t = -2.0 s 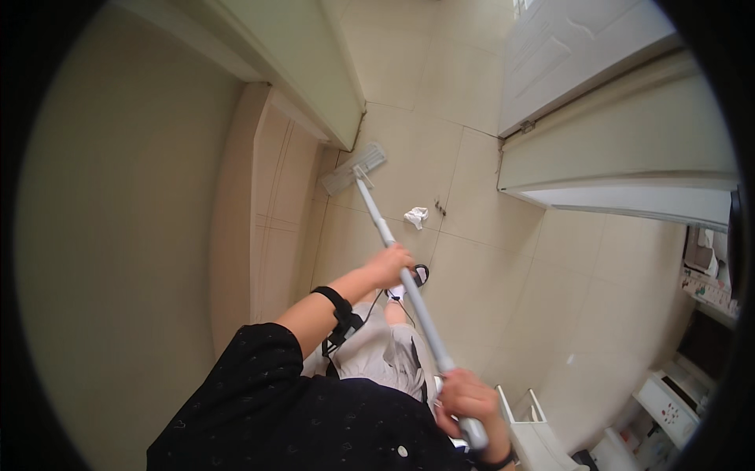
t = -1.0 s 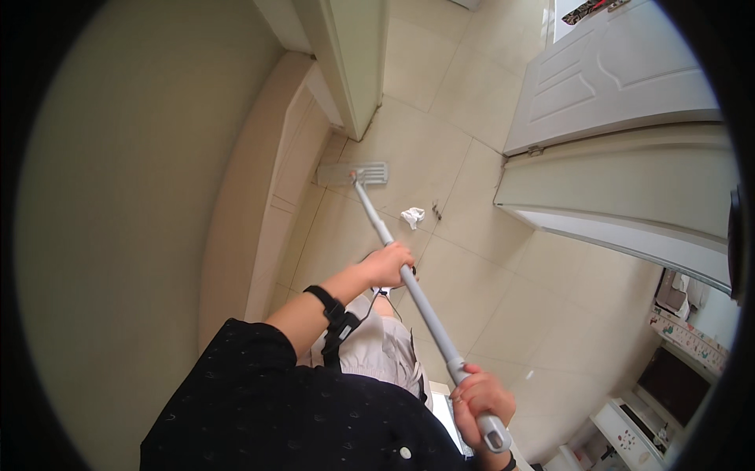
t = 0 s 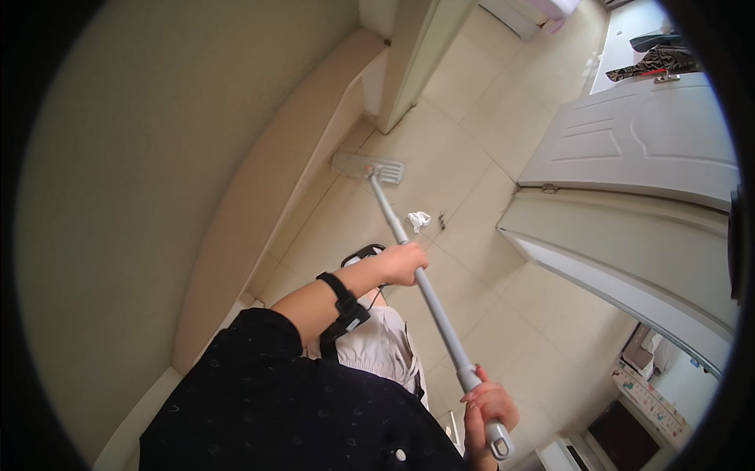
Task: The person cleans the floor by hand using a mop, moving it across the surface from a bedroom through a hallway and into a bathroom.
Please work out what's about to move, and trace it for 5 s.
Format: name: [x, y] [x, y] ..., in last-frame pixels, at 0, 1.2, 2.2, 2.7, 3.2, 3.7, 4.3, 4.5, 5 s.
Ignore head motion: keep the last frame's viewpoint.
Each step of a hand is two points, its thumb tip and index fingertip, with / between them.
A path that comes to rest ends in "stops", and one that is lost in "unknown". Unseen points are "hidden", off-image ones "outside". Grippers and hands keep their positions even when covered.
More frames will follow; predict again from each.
gray flat mop: [401, 237] [295, 296] [281, 365] [287, 348] [340, 352] [298, 350] [424, 313] [452, 342] [473, 343]
crumpled white tissue: [419, 220] [419, 220] [419, 220] [419, 220] [419, 220] [419, 220] [381, 244] [397, 265] [411, 302]
left hand: [397, 281]/[399, 277] [325, 314]/[314, 312] [314, 359]/[305, 362] [347, 335]/[342, 333] [389, 354]/[383, 350] [331, 337]/[321, 342] [428, 329]/[429, 326] [444, 366]/[446, 362] [450, 337]/[453, 333]
right hand: [451, 404]/[462, 418] [330, 424]/[339, 428] [325, 459]/[323, 452] [324, 436]/[332, 437] outside [335, 451]/[335, 451] [470, 432]/[471, 436] [505, 444]/[499, 447] [490, 450]/[491, 451]

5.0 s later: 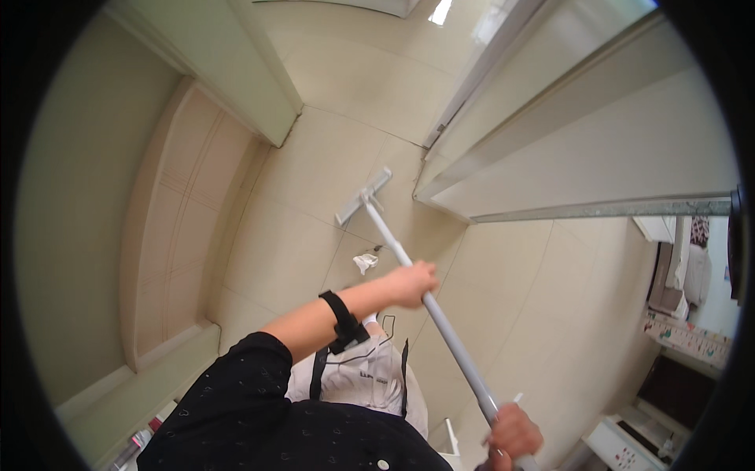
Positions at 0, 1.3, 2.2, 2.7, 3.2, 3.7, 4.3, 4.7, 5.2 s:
gray flat mop: [405, 259] [307, 285] [518, 363] [342, 325] [465, 370] [340, 371] [402, 367] [462, 387] [369, 400]
left hand: [403, 283]/[406, 278] [330, 300]/[320, 296] [496, 383]/[497, 378] [341, 327]/[330, 324] [481, 390]/[480, 386] [364, 362]/[358, 360] [447, 370]/[445, 367] [489, 380]/[487, 377] [401, 379]/[397, 378]
right hand: [472, 429]/[479, 432] [358, 417]/[372, 420] outside [397, 451]/[412, 450] outside [428, 469]/[440, 467] [533, 431]/[541, 430] [591, 441]/[599, 437] [476, 458]/[488, 459]

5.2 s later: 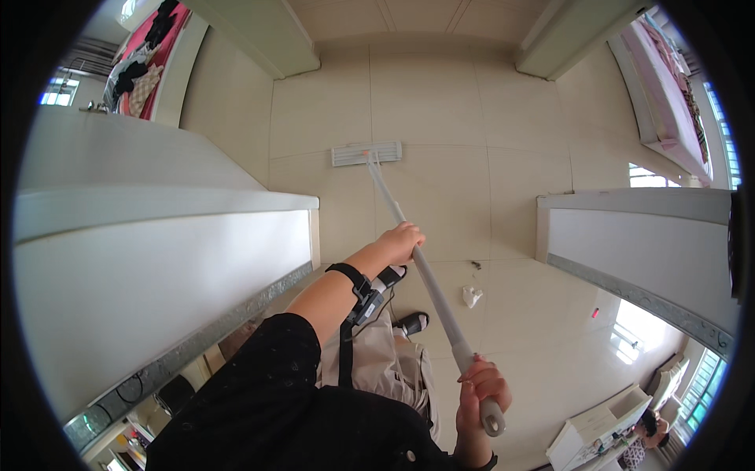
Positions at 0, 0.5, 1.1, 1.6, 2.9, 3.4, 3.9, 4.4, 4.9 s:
gray flat mop: [400, 219] [418, 343] [453, 374] [491, 350] [549, 371] [498, 451] [524, 443] [520, 449] outside
left hand: [399, 259]/[400, 254] [419, 355]/[416, 352] [425, 362]/[423, 357] [463, 365]/[463, 358] [510, 343]/[511, 338] [454, 446]/[455, 442] [498, 413]/[505, 408] [483, 429]/[489, 424] outside
right hand: [451, 390]/[463, 403] outside outside outside [479, 468]/[489, 469] outside outside outside outside

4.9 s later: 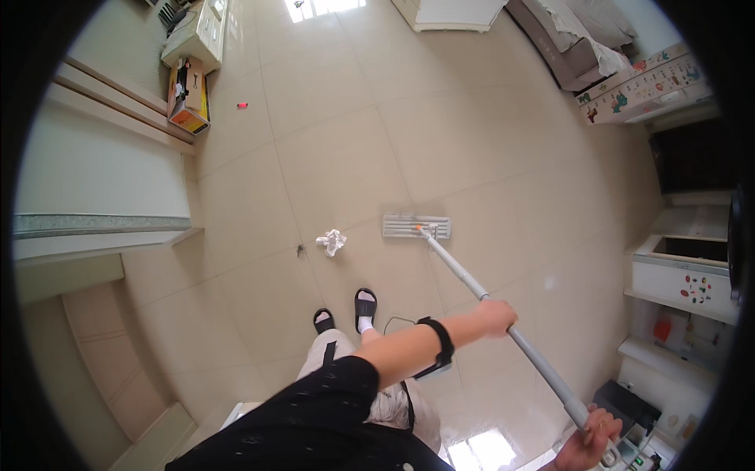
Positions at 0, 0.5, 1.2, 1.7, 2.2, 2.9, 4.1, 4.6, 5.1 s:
gray flat mop: [480, 293] [285, 304] [473, 284] [446, 327] [398, 329] [326, 389] [520, 311] [366, 402] [354, 325]
crumpled white tissue: [332, 243] [332, 243] [399, 239] [463, 251] stops
left hand: [487, 340]/[488, 335] [307, 319]/[293, 320] [505, 307]/[500, 299] [469, 327]/[462, 325] [449, 310]/[440, 311] [361, 362]/[357, 360] [548, 280]/[536, 288] [386, 384]/[377, 389] [385, 311]/[378, 314]
right hand: [613, 419]/[605, 431] [352, 445]/[368, 446] [609, 366]/[618, 375] [613, 375]/[612, 375] [539, 370]/[542, 369] [445, 402]/[451, 395] [650, 370]/[662, 361] [489, 434]/[485, 441] [503, 410]/[498, 411]

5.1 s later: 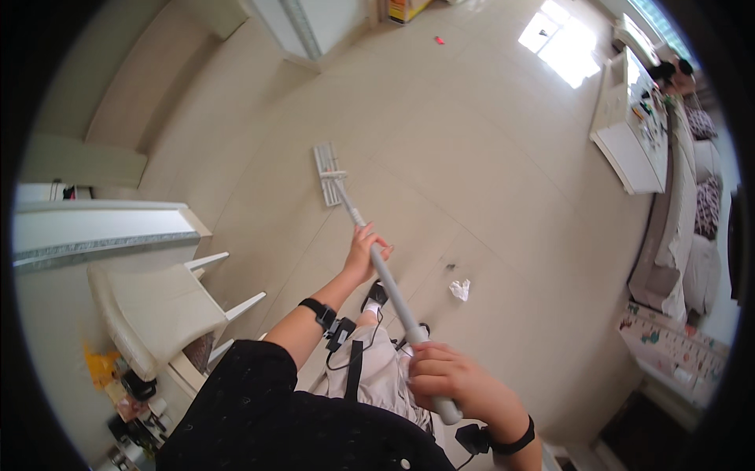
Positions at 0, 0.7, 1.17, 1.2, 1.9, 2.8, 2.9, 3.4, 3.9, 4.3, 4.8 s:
gray flat mop: [360, 223] [455, 332] [331, 286] [344, 291] [524, 410] [544, 293] [556, 312] [583, 326] [566, 286] [587, 370] [552, 431]
crumpled white tissue: [460, 290] [460, 290] [460, 290] [460, 290] [502, 339] [503, 357] stops
left hand: [374, 254]/[366, 250] [453, 374]/[450, 367] [324, 289]/[318, 291] [338, 293]/[331, 294] [489, 422]/[490, 421] [502, 304]/[498, 300] [518, 346]/[517, 341] [533, 332]/[532, 320] [523, 275]/[525, 261] [539, 390]/[543, 381] [508, 438]/[510, 434]
right hand: [405, 405]/[404, 399] outside [379, 430]/[390, 427] [397, 437]/[409, 434] outside [529, 437]/[540, 438] [554, 447]/[561, 455] [576, 459]/[582, 461] [581, 389]/[587, 391] [573, 461]/[571, 465] outside

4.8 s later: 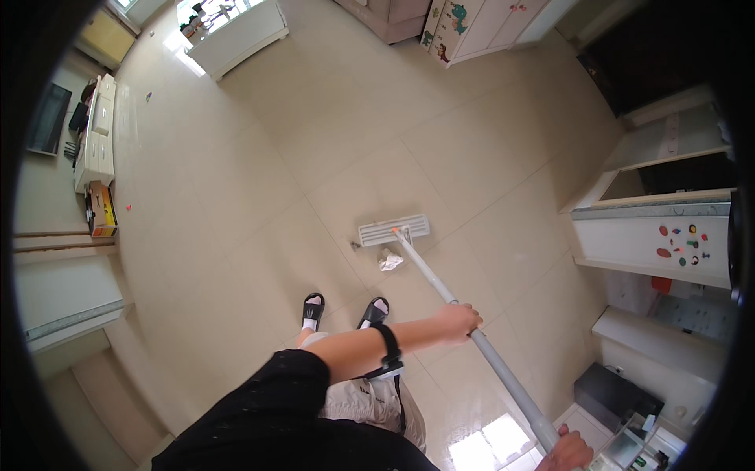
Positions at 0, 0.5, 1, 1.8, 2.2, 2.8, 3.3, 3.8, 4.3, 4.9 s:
gray flat mop: [448, 298] [410, 193] [482, 334] [334, 235] [506, 306] [388, 308] [507, 327] [328, 388] [428, 347] [444, 393]
left hand: [457, 334]/[454, 328] [421, 240]/[417, 228] [486, 379]/[488, 372] [367, 264]/[361, 260] [515, 334]/[505, 333] [417, 310]/[403, 314] [534, 334]/[531, 331] [360, 370]/[351, 376] [491, 325]/[485, 324] [473, 351]/[467, 352]
right hand: [551, 453]/[556, 460] [452, 344]/[460, 352] [607, 453]/[598, 461] [441, 403]/[449, 405] [614, 410]/[617, 414] [518, 409]/[528, 410] [650, 410]/[652, 413] outside [575, 418]/[583, 420] [581, 434]/[587, 429]

